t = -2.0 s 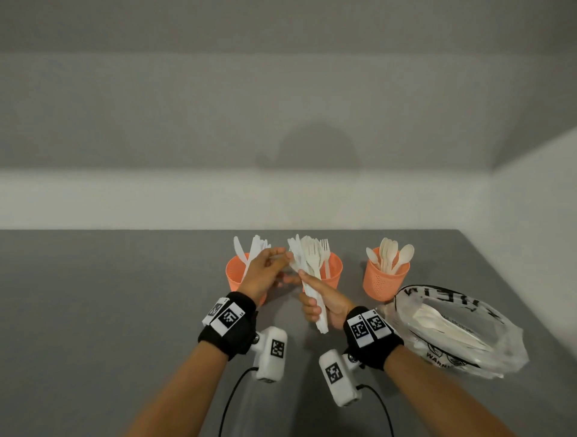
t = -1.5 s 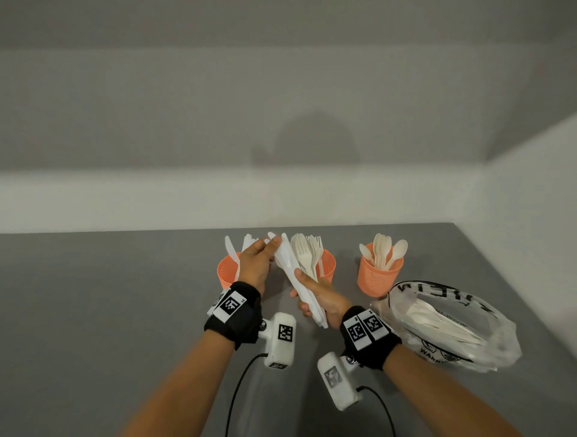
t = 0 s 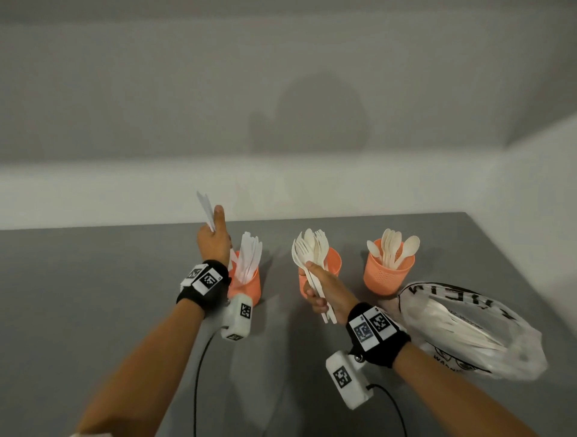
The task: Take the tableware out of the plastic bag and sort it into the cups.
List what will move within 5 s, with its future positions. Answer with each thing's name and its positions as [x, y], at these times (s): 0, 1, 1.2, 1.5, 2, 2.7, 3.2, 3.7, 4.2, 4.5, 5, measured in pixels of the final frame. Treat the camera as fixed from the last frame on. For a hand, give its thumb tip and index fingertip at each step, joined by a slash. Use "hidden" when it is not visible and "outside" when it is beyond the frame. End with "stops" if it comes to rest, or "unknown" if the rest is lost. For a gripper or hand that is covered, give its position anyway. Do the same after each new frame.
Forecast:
bunch of white plastic cutlery: [315, 270] [316, 272] [320, 275] [327, 276] [335, 275] [346, 275] [349, 276] [341, 274] [373, 257] [423, 218] [406, 231]
few white plastic forks: hidden [301, 266] [303, 270] [300, 272] [286, 276] [302, 271] [317, 280] [323, 282] [306, 274] [300, 221] [322, 241]
left hand: [219, 206]/[225, 233] [310, 258]/[314, 269] [307, 260]/[314, 272] [297, 257]/[307, 266] [299, 258]/[301, 257] [320, 251]/[322, 266] [328, 266]/[335, 273] [335, 266]/[343, 277] [315, 254]/[320, 271] [310, 195]/[312, 223] [335, 233]/[324, 226]
right hand: [306, 260]/[302, 276] [310, 263]/[302, 261] [313, 268]/[302, 276] [318, 270]/[304, 286] [326, 271]/[319, 282] [334, 277]/[333, 280] [337, 273]/[339, 281] [347, 273]/[340, 282] [356, 262]/[362, 274] [405, 208]/[413, 235] [391, 228]/[391, 241]

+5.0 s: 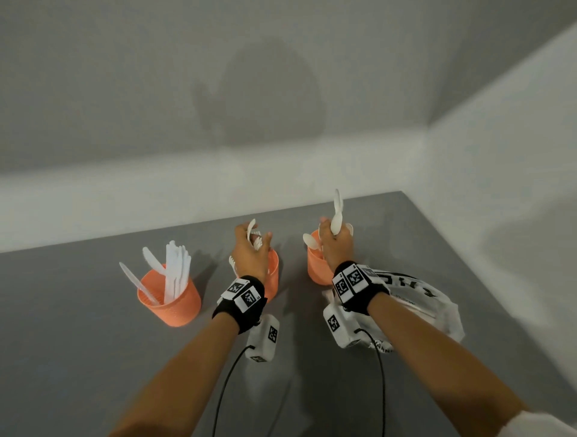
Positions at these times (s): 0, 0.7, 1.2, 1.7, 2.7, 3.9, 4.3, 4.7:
printed plastic bag: [417, 305] [417, 305] [417, 305] [390, 320] [416, 310] [420, 316] [425, 320] [425, 317]
bunch of white plastic cutlery: [337, 221] [331, 237] [338, 250] hidden hidden hidden hidden hidden
few white plastic forks: [253, 241] [248, 251] [254, 266] hidden hidden hidden hidden hidden
bunch of white plastic cutlery: hidden hidden hidden hidden [397, 300] [411, 304] [413, 308] [423, 300]
left hand: [268, 231]/[256, 224] [266, 243]/[273, 232] [324, 250]/[328, 236] [364, 308]/[359, 295] [374, 298]/[377, 277] [385, 299]/[381, 279] [384, 301]/[381, 281] [386, 296]/[383, 278]
right hand: [324, 219]/[323, 233] [321, 228]/[317, 218] [353, 254]/[343, 257] [385, 335]/[381, 294] [408, 322]/[407, 300] [417, 324]/[407, 293] [418, 327]/[406, 293] [423, 320]/[416, 294]

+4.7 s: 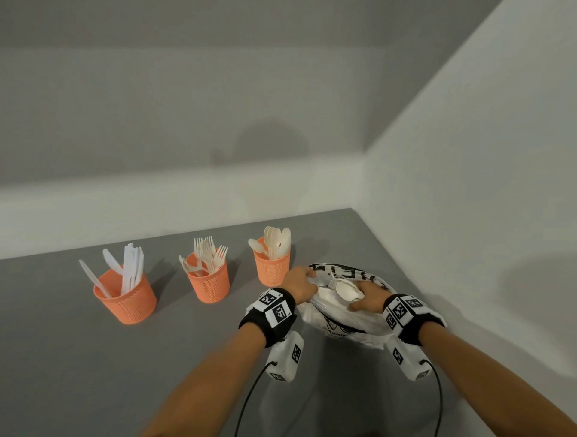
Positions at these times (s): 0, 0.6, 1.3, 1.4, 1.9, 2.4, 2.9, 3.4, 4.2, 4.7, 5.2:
bunch of white plastic cutlery: [349, 292] [351, 299] [362, 287] [364, 281] [313, 249] [225, 271] [190, 265] [190, 278] [192, 280] [198, 277] [188, 278]
few white plastic knives: hidden hidden [351, 286] [353, 278] [300, 247] [216, 270] [181, 256] [179, 273] [174, 270] [145, 266] [147, 268]
left hand: [312, 286]/[313, 272] [312, 287]/[313, 274] [323, 277]/[326, 273] [319, 263]/[324, 260] [304, 266]/[305, 264] [229, 292]/[236, 296] [186, 286]/[202, 285] [167, 253]/[174, 261] [173, 252]/[172, 259] [158, 247]/[163, 252] [153, 253]/[160, 258]
right hand: [347, 309]/[345, 289] [347, 314]/[343, 295] [348, 299]/[350, 287] [351, 291]/[354, 287] [297, 242]/[294, 246] [207, 263]/[206, 269] [171, 273]/[180, 261] [174, 268]/[167, 278] [174, 278]/[168, 284] [178, 282]/[176, 278] [165, 279]/[164, 287]

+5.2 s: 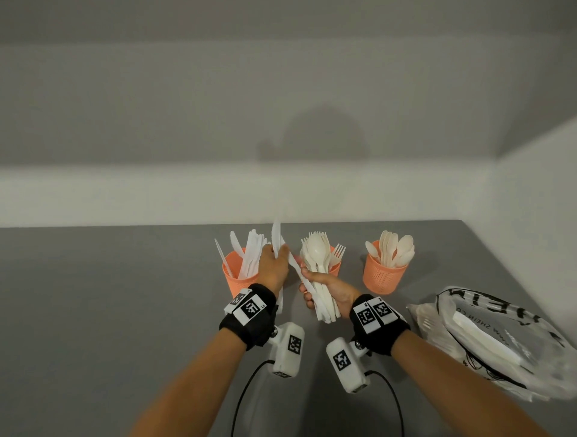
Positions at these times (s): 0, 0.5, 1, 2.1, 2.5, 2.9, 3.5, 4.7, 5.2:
bunch of white plastic cutlery: [320, 275] [320, 273] [324, 274] [328, 276] [330, 278] [331, 274] [329, 273] [338, 273] [340, 273]
few white plastic knives: [278, 257] [215, 208] [242, 245] hidden hidden hidden hidden hidden hidden
few white plastic forks: hidden hidden hidden hidden hidden hidden [312, 259] [303, 260] [286, 261]
left hand: [284, 243]/[289, 249] [228, 191]/[227, 209] [250, 230]/[250, 235] [316, 239]/[309, 245] [303, 248]/[304, 243] [315, 249]/[313, 249] [316, 247]/[308, 246] [317, 244]/[317, 248] [300, 235]/[300, 253]
right hand: [298, 271]/[298, 279] [299, 267]/[293, 272] [305, 268]/[305, 279] [306, 271]/[309, 280] [311, 268]/[302, 267] [312, 268]/[312, 279] [321, 257]/[310, 266] [327, 257]/[316, 273] [327, 257]/[318, 267]

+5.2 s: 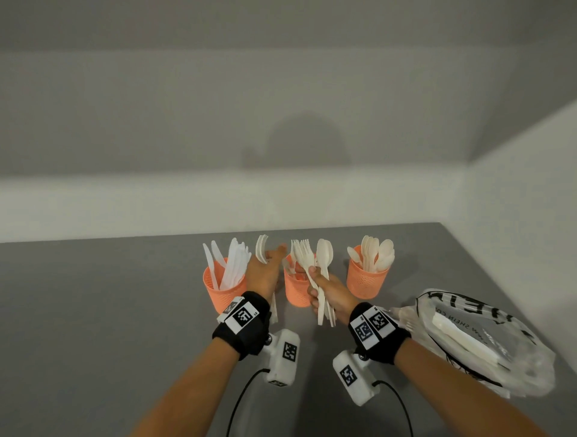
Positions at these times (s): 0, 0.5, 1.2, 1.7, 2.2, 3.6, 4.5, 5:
bunch of white plastic cutlery: [322, 280] [313, 276] [326, 284] [324, 288] [333, 283] [380, 241] [374, 254] [374, 254]
few white plastic forks: [267, 270] [275, 270] [274, 276] [291, 268] [308, 262] [305, 245] [309, 261] [309, 261]
left hand: [281, 243]/[281, 262] [300, 257]/[291, 263] [273, 252]/[283, 263] [312, 252]/[306, 271] [329, 268]/[326, 267] [316, 233]/[314, 242] [335, 251]/[312, 236] [421, 291]/[427, 291]
right hand: [309, 264]/[300, 275] [303, 274]/[298, 267] [314, 266]/[303, 277] [297, 284]/[302, 291] [312, 286]/[315, 286] [360, 219]/[368, 243] [342, 241]/[363, 226] [455, 312]/[455, 323]

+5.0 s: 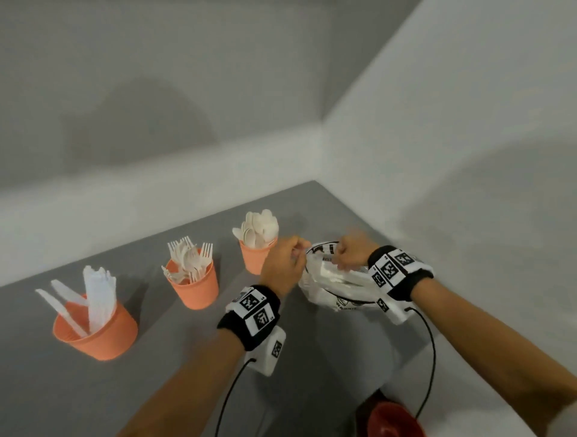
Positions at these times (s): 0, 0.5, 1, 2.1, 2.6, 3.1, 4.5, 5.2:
printed plastic bag: [341, 279] [345, 280] [347, 275] [347, 280] [343, 288] [357, 279] stops
bunch of white plastic cutlery: hidden hidden hidden [338, 264] [351, 246] [277, 231] [199, 281] [179, 290]
left hand: [302, 252]/[308, 249] [315, 272]/[312, 258] [314, 262]/[313, 245] [315, 264]/[312, 247] [319, 262]/[319, 252] [243, 256]/[270, 259] [159, 282]/[161, 289] [190, 272]/[187, 267]
right hand: [334, 259]/[337, 267] [331, 286]/[328, 274] [334, 274]/[338, 277] [342, 282]/[334, 271] [333, 255]/[340, 247] [257, 220]/[262, 221] [173, 289]/[174, 292] [175, 314]/[177, 285]

